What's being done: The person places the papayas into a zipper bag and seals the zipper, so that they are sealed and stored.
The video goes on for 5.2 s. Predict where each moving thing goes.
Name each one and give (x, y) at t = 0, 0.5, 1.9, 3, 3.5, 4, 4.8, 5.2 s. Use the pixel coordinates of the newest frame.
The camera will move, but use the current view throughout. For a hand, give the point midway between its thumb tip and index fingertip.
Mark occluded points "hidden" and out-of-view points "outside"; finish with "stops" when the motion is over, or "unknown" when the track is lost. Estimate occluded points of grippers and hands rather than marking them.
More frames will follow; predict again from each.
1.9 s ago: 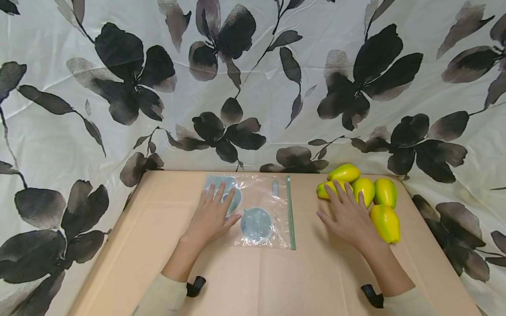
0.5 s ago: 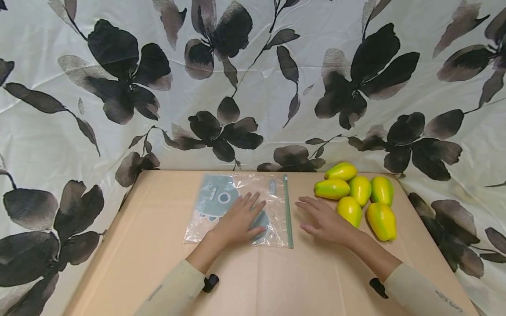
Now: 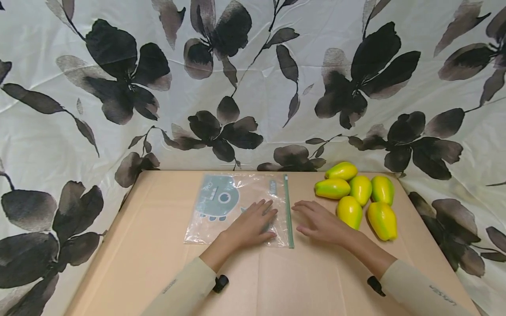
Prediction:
left hand: (275, 223) (280, 227) (280, 226) (283, 215) (284, 212) (283, 212) stops

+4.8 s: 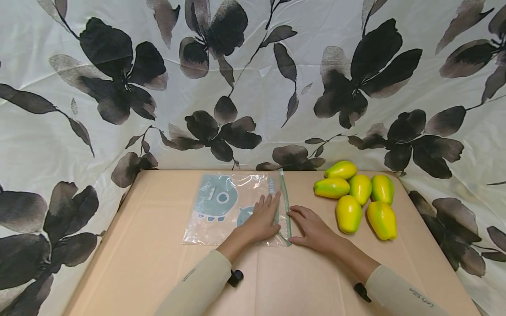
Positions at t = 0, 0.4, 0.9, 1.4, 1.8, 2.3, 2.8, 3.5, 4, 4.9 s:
left hand: (279, 209) (278, 213) (275, 211) (276, 212) (278, 215) (281, 218) (283, 221) unknown

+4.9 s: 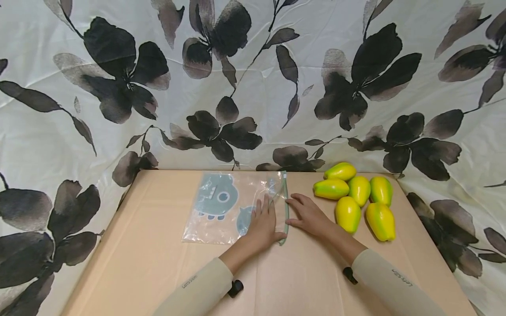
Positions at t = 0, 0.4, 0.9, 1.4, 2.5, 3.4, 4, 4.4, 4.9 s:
yellow-green papaya: (347, 214) (347, 214) (347, 214) (347, 214) (347, 214) (346, 215) (344, 214) (343, 213) (333, 209)
right hand: (285, 211) (285, 211) (285, 212) (285, 212) (326, 201) (346, 213) (345, 213) (345, 212) (337, 209)

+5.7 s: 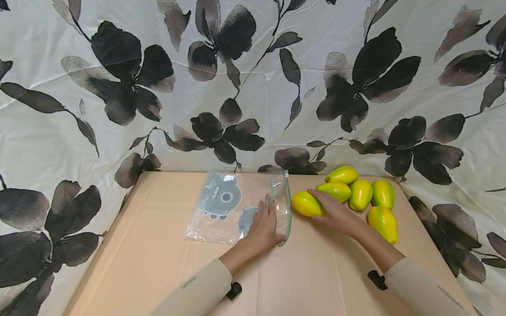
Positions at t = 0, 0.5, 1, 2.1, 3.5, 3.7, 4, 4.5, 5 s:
yellow-green papaya: (308, 205) (295, 201) (290, 199) (276, 195) stops
right hand: (310, 204) (300, 202) (291, 199) (287, 200) (368, 206) (379, 207) (390, 216) (387, 225) (383, 219)

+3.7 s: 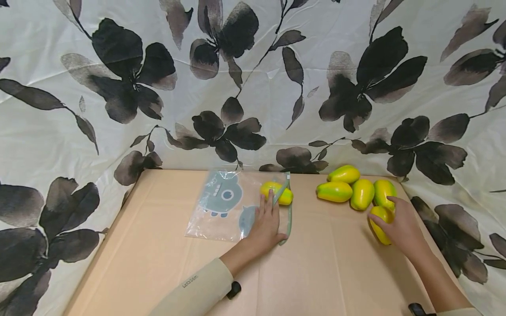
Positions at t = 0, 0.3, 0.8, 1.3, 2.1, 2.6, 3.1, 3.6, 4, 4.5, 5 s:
yellow-green papaya: (383, 225) (383, 225) (382, 223) (380, 216) (339, 203) (319, 199) (310, 198) (304, 198) (297, 198) (289, 198) (282, 196)
right hand: (381, 207) (392, 216) (388, 225) (385, 219) (344, 205) (324, 200) (315, 199) (309, 198) (305, 198) (294, 200) (292, 199)

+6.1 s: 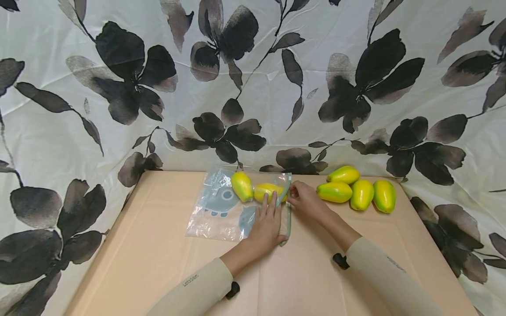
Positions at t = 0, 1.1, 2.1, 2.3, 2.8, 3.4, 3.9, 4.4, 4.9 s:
yellow-green papaya: (334, 192) (333, 192) (323, 196) (318, 198) (306, 199) (295, 198) (289, 198) (279, 195) (272, 191)
right hand: (288, 195) (335, 191) (327, 196) (322, 198) (309, 200) (303, 198) (294, 200) (290, 197) (288, 192)

